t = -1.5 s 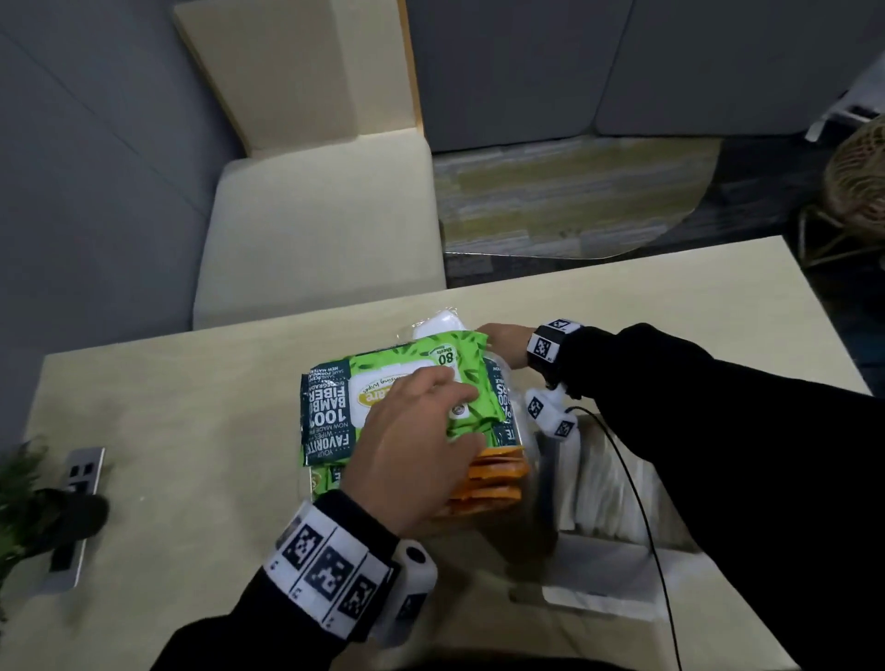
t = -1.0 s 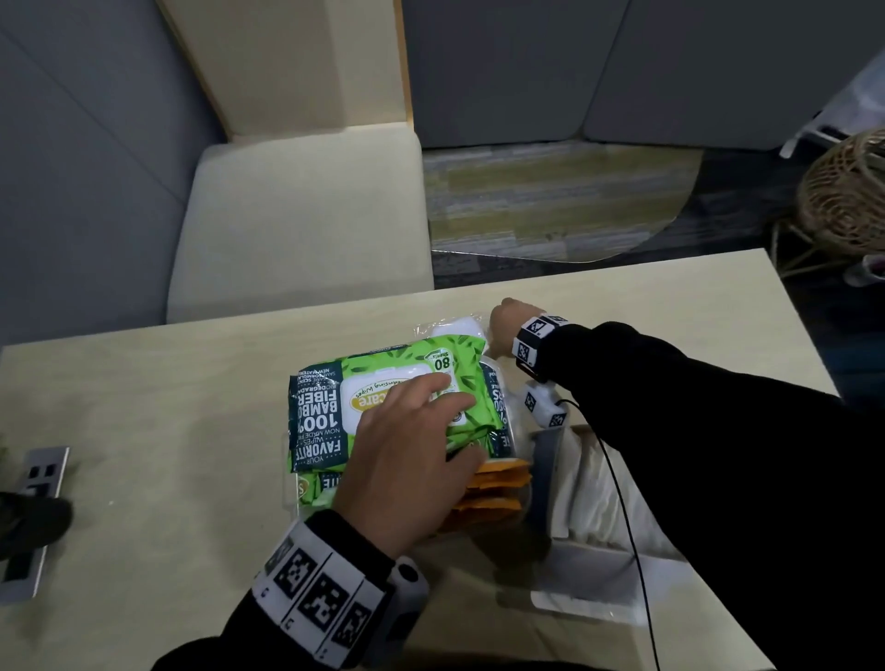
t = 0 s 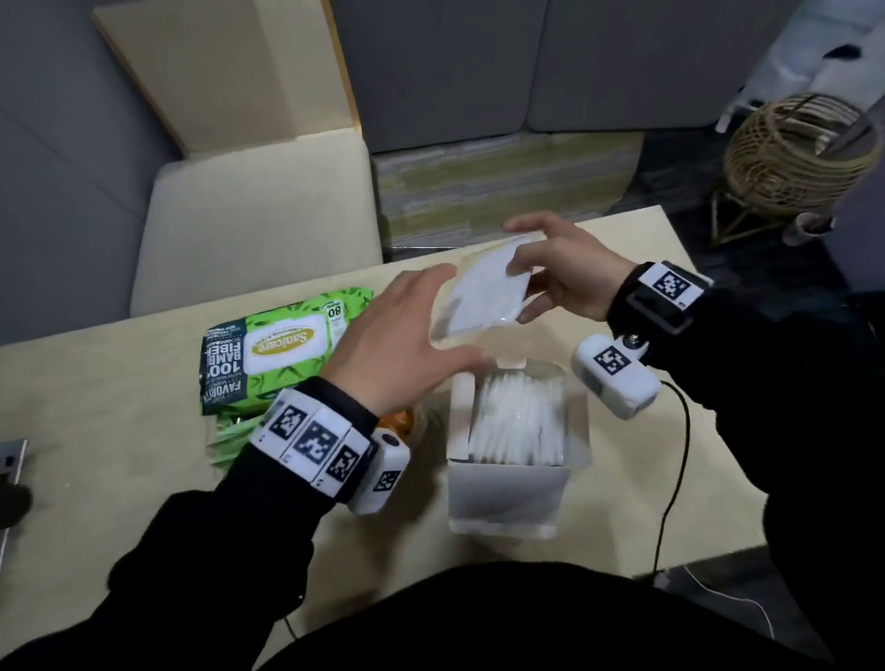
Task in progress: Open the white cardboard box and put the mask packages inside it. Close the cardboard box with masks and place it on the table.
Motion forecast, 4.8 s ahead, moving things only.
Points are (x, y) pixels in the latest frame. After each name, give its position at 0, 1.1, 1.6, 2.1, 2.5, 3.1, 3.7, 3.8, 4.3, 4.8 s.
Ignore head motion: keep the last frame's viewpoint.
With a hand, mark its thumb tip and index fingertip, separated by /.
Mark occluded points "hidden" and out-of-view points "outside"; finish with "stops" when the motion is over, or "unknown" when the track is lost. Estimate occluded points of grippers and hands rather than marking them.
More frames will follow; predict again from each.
white wrapped mask package: (485, 291) (496, 371) hidden hidden hidden hidden hidden hidden hidden hidden
blue and white KN95 cardboard box: (514, 443) (503, 426) (514, 429) (509, 432) (566, 400) (537, 395) (537, 398) (537, 397) (530, 386) (527, 372)
left hand: (492, 351)/(453, 269) (495, 397)/(484, 373) (476, 391)/(480, 388) (476, 387)/(477, 371) (496, 425)/(467, 403) (517, 402)/(497, 353) (520, 450)/(511, 402) (517, 454)/(509, 399) (507, 432)/(504, 408) (506, 426)/(505, 392)
right hand: (513, 270)/(501, 237) (514, 352)/(514, 342) (578, 397)/(562, 378) (514, 363)/(481, 346) (638, 345)/(614, 350) (592, 355)/(586, 354) (589, 434)/(575, 391) (584, 443)/(568, 392) (564, 434)/(556, 386) (556, 420)/(551, 370)

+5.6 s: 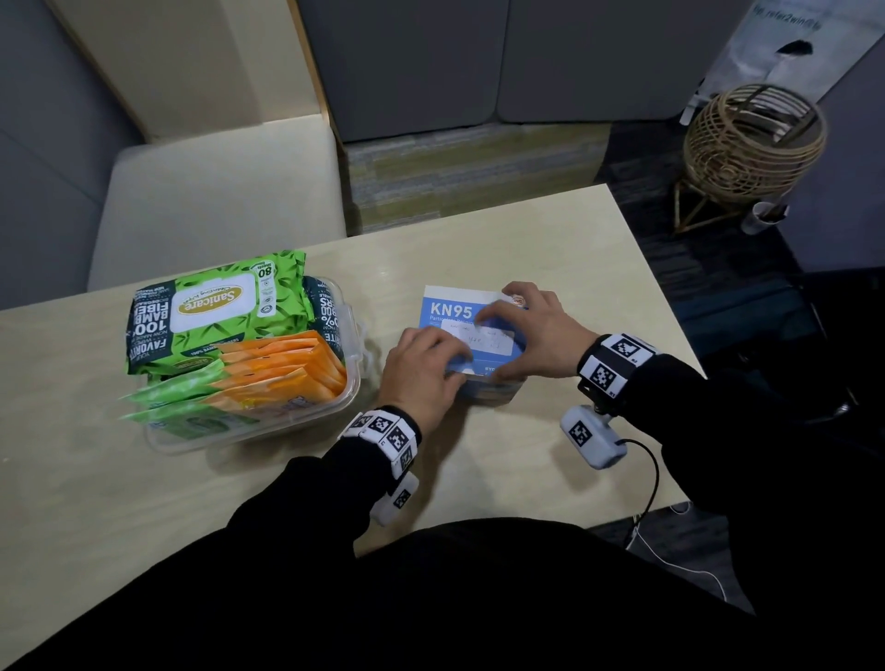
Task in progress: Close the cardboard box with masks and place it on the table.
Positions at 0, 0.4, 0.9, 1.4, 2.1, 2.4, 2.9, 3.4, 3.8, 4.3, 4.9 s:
blue and white KN95 cardboard box: (473, 339) (474, 339) (475, 332) (478, 330) (454, 223) (251, 191) outside (13, 413) (11, 395) (46, 389) (19, 346)
left hand: (461, 377)/(464, 357) (456, 385)/(460, 297) (461, 375)/(461, 294) (481, 378)/(436, 287) (398, 246)/(381, 216) (131, 240)/(143, 184) outside outside outside outside outside
right hand: (495, 384)/(482, 323) (485, 386)/(483, 294) (487, 376)/(482, 293) (481, 364)/(516, 276) (500, 175)/(489, 192) (253, 233)/(282, 146) outside (17, 419)/(41, 399) outside/(16, 363) (20, 398)/(118, 375) (9, 342)/(43, 332)

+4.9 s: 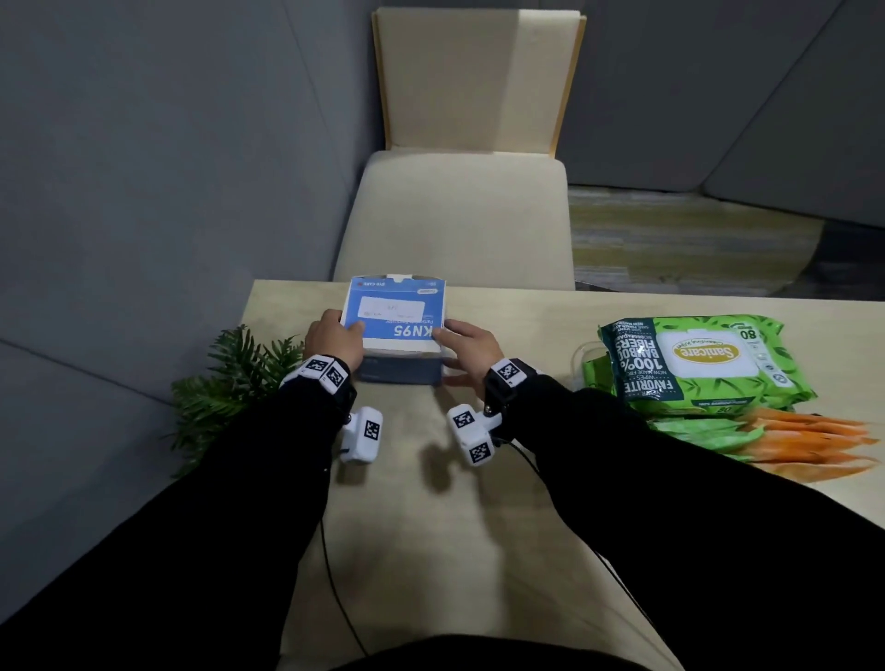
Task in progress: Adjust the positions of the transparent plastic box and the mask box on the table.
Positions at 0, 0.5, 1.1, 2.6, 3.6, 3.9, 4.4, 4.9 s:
transparent plastic box of wipe packs: (712, 426) (712, 426) (655, 446) (384, 481) (496, 463) (500, 463) (531, 477) (525, 482)
large green Sanicare wipes pack: (702, 360) (702, 360) (702, 360) (702, 360) (385, 448) (366, 461) (492, 462) (493, 463)
left hand: (356, 323)/(343, 324) (501, 402)/(502, 403) (559, 450)/(557, 456) (299, 463)/(309, 449) (419, 475)/(355, 442) (380, 468)/(348, 445) (500, 455)/(452, 382) (528, 458)/(512, 386)
right hand: (434, 329)/(441, 324) (531, 506)/(523, 512) (760, 451)/(756, 450) (464, 390)/(452, 395) (565, 382)/(551, 383) (571, 393)/(560, 402) (575, 402)/(557, 409) (570, 408)/(548, 419)

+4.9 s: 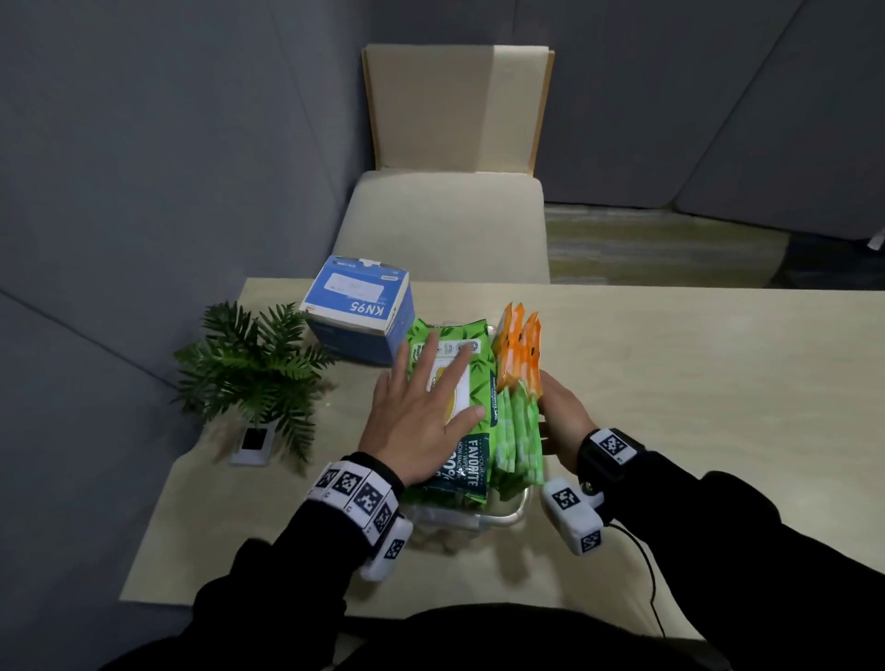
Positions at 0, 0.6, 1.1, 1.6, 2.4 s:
transparent plastic box of wipe packs: (484, 436) (387, 443) (341, 438) stops
large green Sanicare wipes pack: (449, 408) (353, 421) (298, 413) stops
left hand: (478, 400)/(465, 340) (363, 429)/(340, 391) (304, 419)/(297, 388) (275, 332)/(265, 328) (336, 283)/(318, 301)
right hand: (521, 366)/(504, 379) (450, 382)/(436, 381) (399, 376)/(386, 370) (407, 375)/(401, 386) (411, 272)/(401, 301)

